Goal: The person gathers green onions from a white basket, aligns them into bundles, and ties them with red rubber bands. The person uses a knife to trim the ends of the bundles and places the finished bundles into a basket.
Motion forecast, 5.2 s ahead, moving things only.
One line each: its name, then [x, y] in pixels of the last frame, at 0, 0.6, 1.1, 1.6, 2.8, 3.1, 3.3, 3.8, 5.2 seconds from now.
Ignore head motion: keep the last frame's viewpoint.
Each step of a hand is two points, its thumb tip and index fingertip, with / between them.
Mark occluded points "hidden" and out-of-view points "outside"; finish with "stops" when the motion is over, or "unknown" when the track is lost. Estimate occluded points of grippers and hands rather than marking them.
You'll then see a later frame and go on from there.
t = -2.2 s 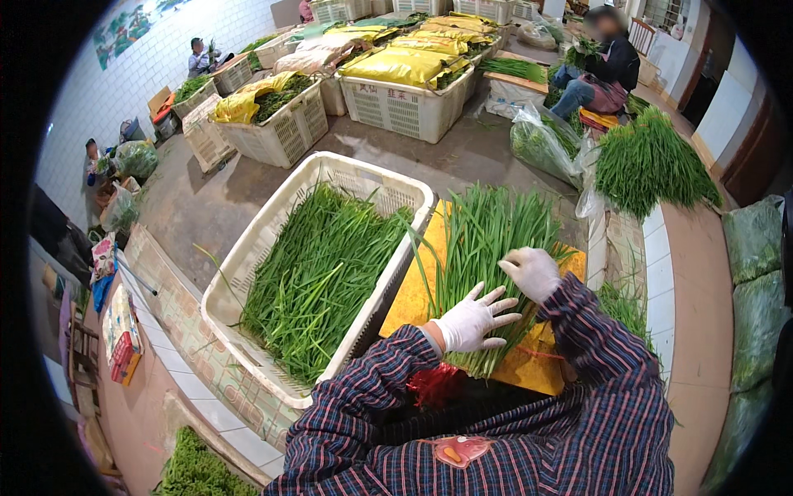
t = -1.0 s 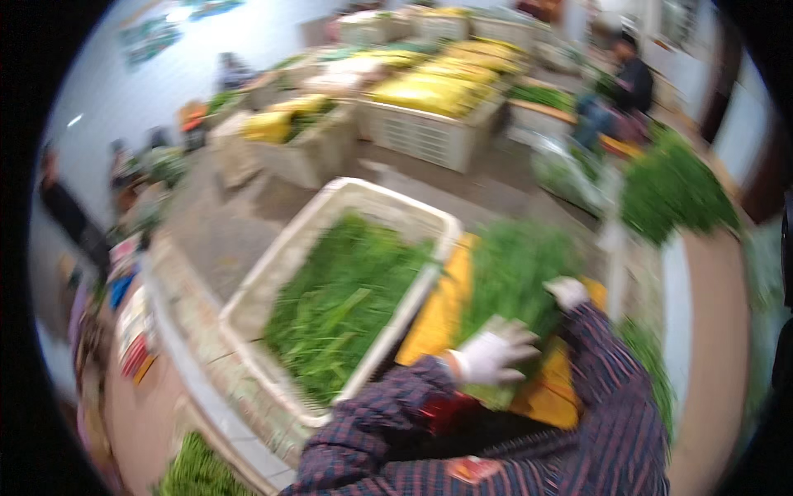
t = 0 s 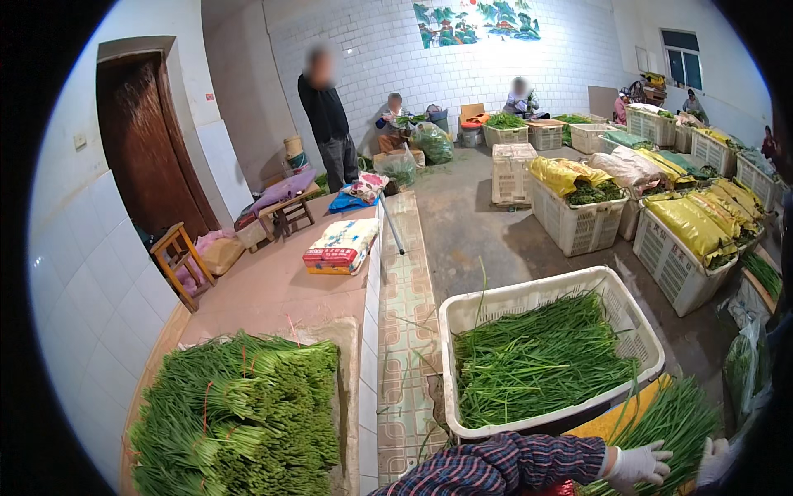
single green onion stalk: hidden hidden hidden hidden [522, 315] [507, 255] [478, 320] [478, 369] hidden
left hand: outside/[657, 486] [516, 443]/[506, 446] [489, 425]/[489, 424] [466, 381]/[467, 376] [556, 304]/[557, 301] [531, 232]/[535, 223] [547, 330]/[547, 331] [538, 374]/[536, 374] [631, 376]/[633, 358]
right hand: [700, 447]/[707, 443] outside outside outside outside outside outside outside outside

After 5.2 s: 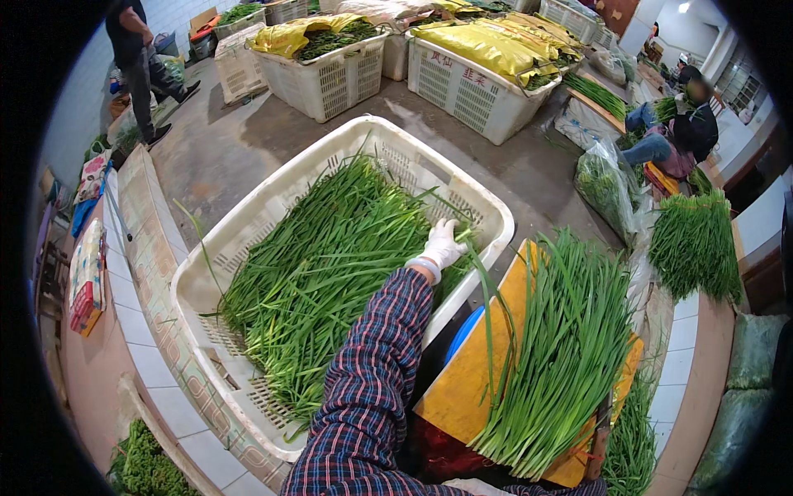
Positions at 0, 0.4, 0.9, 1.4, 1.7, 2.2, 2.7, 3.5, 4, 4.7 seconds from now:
large bunch of green onions: [403, 258] [404, 259] [400, 265] [378, 275] [362, 282] [367, 277] [364, 317] [327, 449] outside outside
left hand: [465, 246]/[456, 222] [454, 265]/[438, 236] [388, 244]/[393, 228] [369, 267]/[376, 231] [359, 280]/[363, 236] [389, 303]/[370, 239] [418, 340]/[405, 297] [348, 459]/[376, 437] [359, 471]/[418, 448] [297, 474]/[354, 429]
right hand: [475, 472]/[470, 472] [495, 466]/[490, 467] [469, 478]/[465, 473] [414, 283]/[463, 252] [377, 304]/[427, 232] [365, 291]/[411, 218] [378, 369]/[385, 266] [404, 444]/[409, 435] outside outside

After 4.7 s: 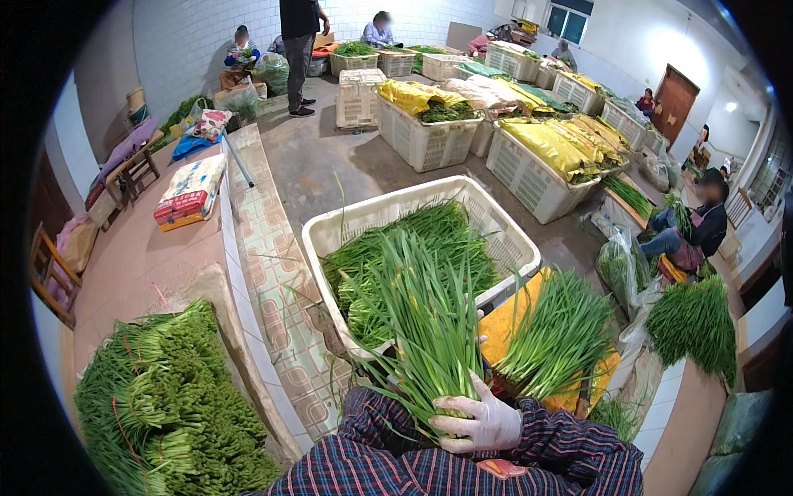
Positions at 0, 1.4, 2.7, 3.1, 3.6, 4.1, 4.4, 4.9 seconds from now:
large bunch of green onions: [434, 335] [666, 343] [712, 401] [709, 413] [703, 377] [705, 376] [711, 370] [709, 370]
left hand: [409, 317]/[452, 298] [684, 236]/[687, 244] [762, 349]/[758, 351] [750, 339]/[745, 339] [751, 310]/[746, 309] [752, 312]/[747, 309] [756, 303]/[751, 303] [751, 305]/[748, 308]
right hand: [451, 440]/[444, 438] [585, 470]/[607, 457] [680, 491]/outside outside [644, 484]/[652, 469] [657, 454]/[655, 449] [620, 493]/[619, 486] [678, 459]/[679, 458]

